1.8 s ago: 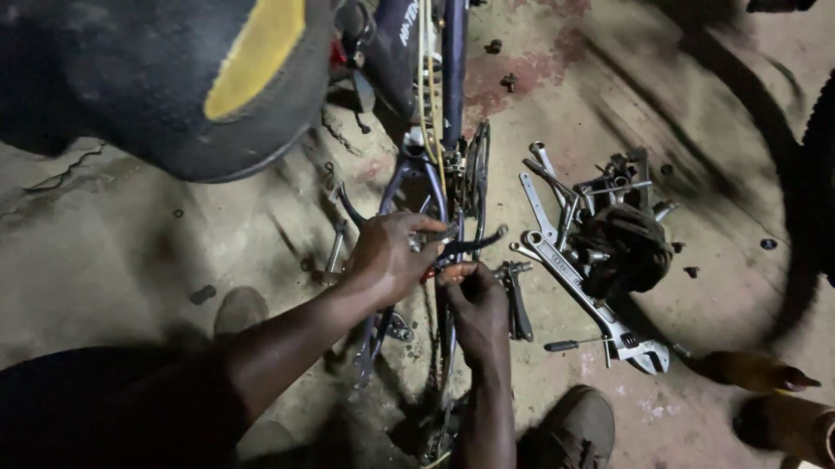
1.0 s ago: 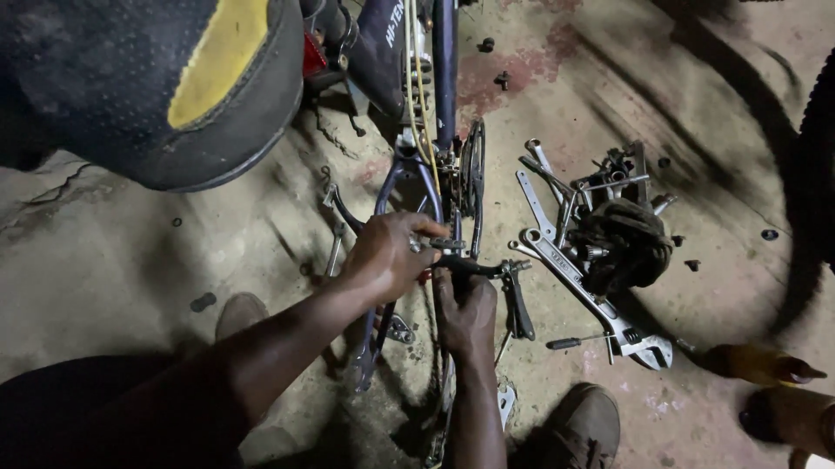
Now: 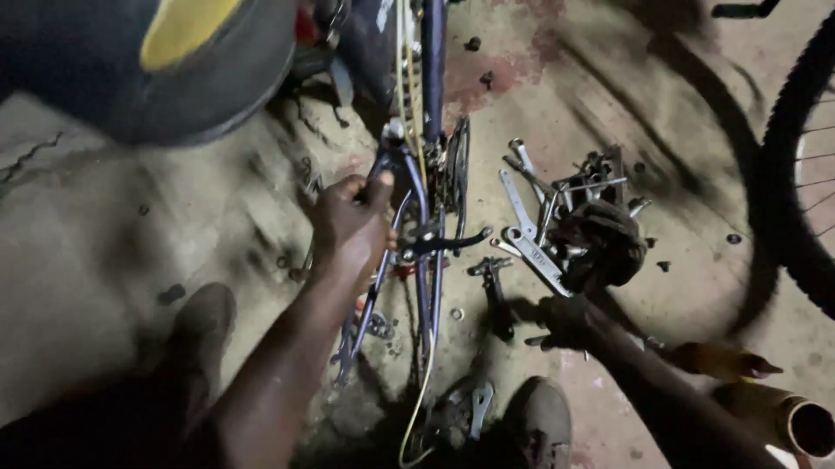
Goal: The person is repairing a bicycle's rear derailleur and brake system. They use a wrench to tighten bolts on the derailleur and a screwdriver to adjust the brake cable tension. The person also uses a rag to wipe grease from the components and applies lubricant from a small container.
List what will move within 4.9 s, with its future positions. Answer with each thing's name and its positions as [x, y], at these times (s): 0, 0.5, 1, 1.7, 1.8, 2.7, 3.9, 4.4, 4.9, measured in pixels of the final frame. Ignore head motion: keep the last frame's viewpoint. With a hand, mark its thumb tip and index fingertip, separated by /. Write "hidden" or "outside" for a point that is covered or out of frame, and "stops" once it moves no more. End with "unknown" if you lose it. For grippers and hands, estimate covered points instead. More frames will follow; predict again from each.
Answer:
thin black-handled screwdriver: [548, 340] [526, 297] [503, 285] [489, 282] [488, 281] [501, 258] [486, 271] [492, 270] [497, 269]
black brake arm with pad: [450, 244] [468, 241] [460, 243] [463, 249] [463, 246] [467, 226] stops
purple bicycle frame: [401, 146] [417, 149] [409, 147] [412, 150] [412, 150] [419, 144] stops
left hand: [386, 184]/[389, 212] [403, 255]/[412, 241] [423, 263]/[419, 239] [437, 254]/[420, 243] [437, 253]/[419, 243] [442, 246]/[429, 240] [444, 238]/[432, 235] stops
right hand: [534, 338]/[535, 313] [524, 312]/[525, 296] [518, 294]/[504, 280] [497, 293]/[494, 280] [496, 292]/[493, 280] [503, 266]/[509, 253] [493, 280]/[497, 269] [640, 247]/[643, 242] [502, 279]/[503, 266]

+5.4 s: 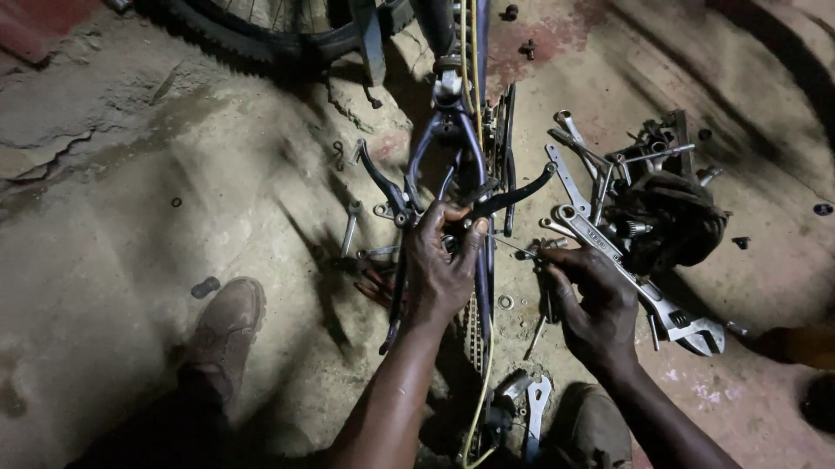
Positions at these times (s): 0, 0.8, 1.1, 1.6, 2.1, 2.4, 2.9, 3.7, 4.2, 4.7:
thin black-handled screwdriver: [540, 258] [537, 259] [535, 268] [532, 276] [533, 262] [535, 263] [537, 261] [527, 279] [528, 276] [534, 269]
black brake arm with pad: [510, 197] [510, 199] [512, 207] [511, 212] [509, 212] [511, 214] [513, 219] [510, 224] [509, 228] [508, 236]
left hand: [478, 220]/[467, 220] [476, 220]/[466, 218] [476, 233]/[462, 221] [474, 235]/[453, 219] stops
right hand: [542, 266]/[538, 253] [551, 253]/[540, 282] [542, 283]/[549, 275] [538, 289]/[542, 274] [548, 276]/[545, 271] [544, 271]/[552, 260] [547, 273]/[549, 268] [522, 292]/[529, 277] [526, 284]/[529, 269] [535, 280]/[535, 265]

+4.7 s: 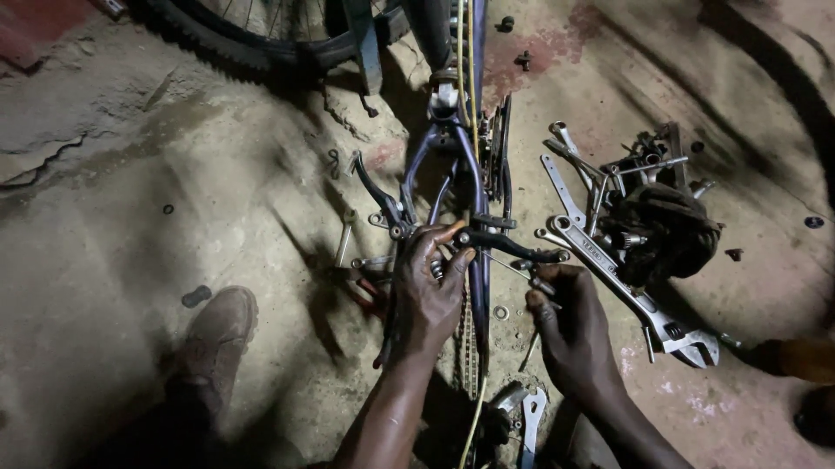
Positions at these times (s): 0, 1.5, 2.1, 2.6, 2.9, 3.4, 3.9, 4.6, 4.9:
thin black-handled screwdriver: [535, 280] [555, 237] [545, 263] [548, 299] [541, 299] [543, 280] [554, 272] [541, 246] [545, 243]
black brake arm with pad: [509, 246] [516, 233] [505, 244] [498, 270] [513, 243] [513, 229] [514, 231] [506, 226] [517, 225]
left hand: [475, 250]/[459, 233] [484, 251]/[467, 229] [475, 252]/[461, 226] [480, 261]/[465, 226] [487, 246]/[458, 233] [473, 237]/[446, 226] [482, 240]/[454, 237] [474, 213]/[468, 209] [505, 234]/[492, 202]
right hand: [536, 291]/[536, 276] [545, 228]/[535, 221] [532, 288]/[549, 248] [549, 312]/[539, 299] [546, 308]/[534, 301] [549, 297]/[551, 279] [554, 290]/[560, 265] [526, 242]/[527, 244] [526, 242]/[528, 239]

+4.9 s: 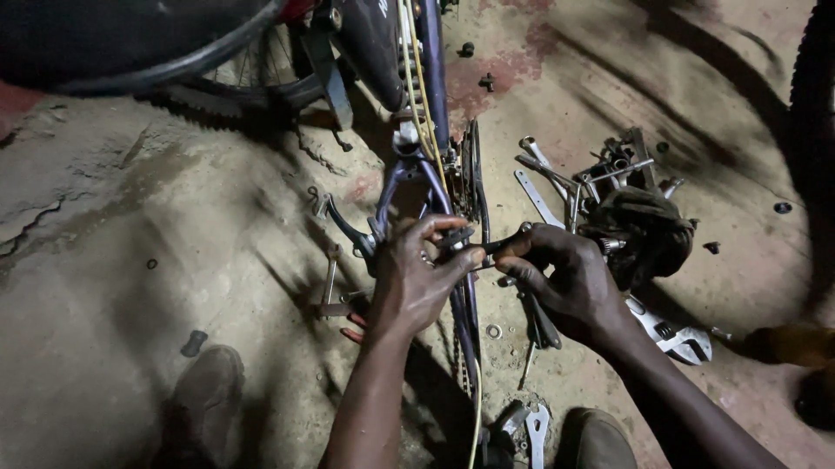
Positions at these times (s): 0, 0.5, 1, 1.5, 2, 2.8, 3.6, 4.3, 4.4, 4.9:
thin black-handled screwdriver: [517, 264] [527, 271] [526, 293] [526, 293] [523, 294] [519, 299] [516, 294] [515, 309] [533, 298] [533, 256]
black brake arm with pad: [488, 249] [489, 247] [483, 252] [487, 255] [487, 255] [488, 257] [490, 263] [492, 267] [495, 266] [483, 264]
left hand: [477, 259]/[461, 227] [473, 262]/[455, 227] [461, 261]/[425, 234] [455, 262]/[426, 240] [457, 262]/[427, 239] [460, 262]/[428, 245] stops
right hand: [497, 265]/[500, 262] [524, 284]/[520, 267] [535, 305]/[532, 291] [531, 310]/[533, 293] [531, 309]/[531, 293] [524, 299]/[522, 302] [521, 304]/[527, 299] [522, 311]/[507, 306] [538, 305]/[523, 300] [525, 263]/[506, 246]

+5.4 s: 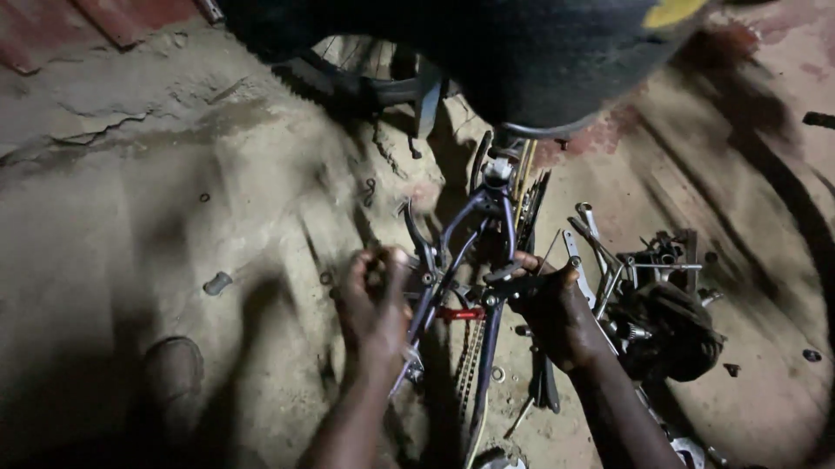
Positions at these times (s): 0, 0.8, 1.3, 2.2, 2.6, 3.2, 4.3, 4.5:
thin black-handled screwdriver: [541, 264] [530, 263] [539, 265] [550, 292] [556, 305] [556, 350] [557, 338] [561, 335]
black brake arm with pad: [528, 284] [514, 277] [523, 276] [506, 277] [535, 274] stops
black brake arm with metal cable bracket: [416, 237] [412, 246] [419, 243] [409, 212] [413, 233] stops
left hand: [403, 258]/[393, 257] [407, 230]/[411, 263] [414, 241]/[406, 270] [535, 254]/[491, 229] [538, 273]/[493, 244] [524, 274]/[482, 247] stops
right hand: [579, 272]/[509, 258] [553, 248]/[501, 258] [564, 248]/[508, 246] [554, 248]/[506, 252] [571, 285]/[538, 288] [549, 355]/[547, 343] [564, 346]/[566, 340] [572, 332]/[562, 337]

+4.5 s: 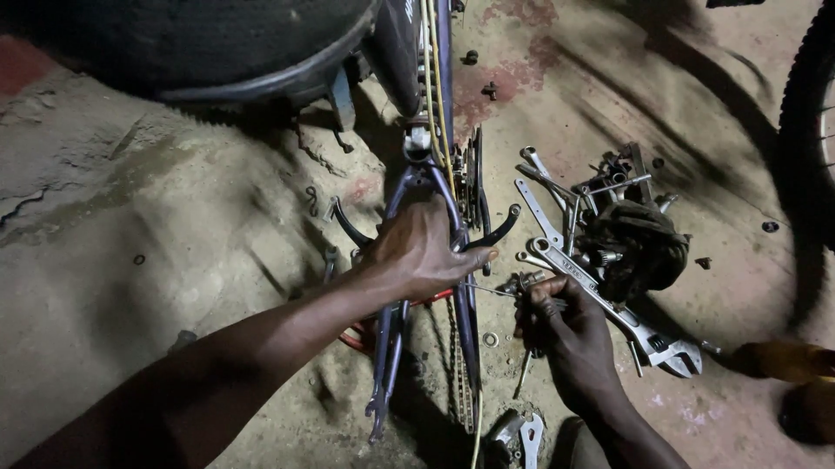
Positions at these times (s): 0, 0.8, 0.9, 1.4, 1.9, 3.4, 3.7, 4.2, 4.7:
left hand: [484, 245]/[436, 231] [483, 246]/[437, 229] [485, 245]/[436, 229] [485, 246]/[438, 233] [484, 239]/[441, 222] [462, 223]/[471, 236] [498, 237]/[443, 249] [494, 238]/[442, 251] [495, 231]/[459, 244]

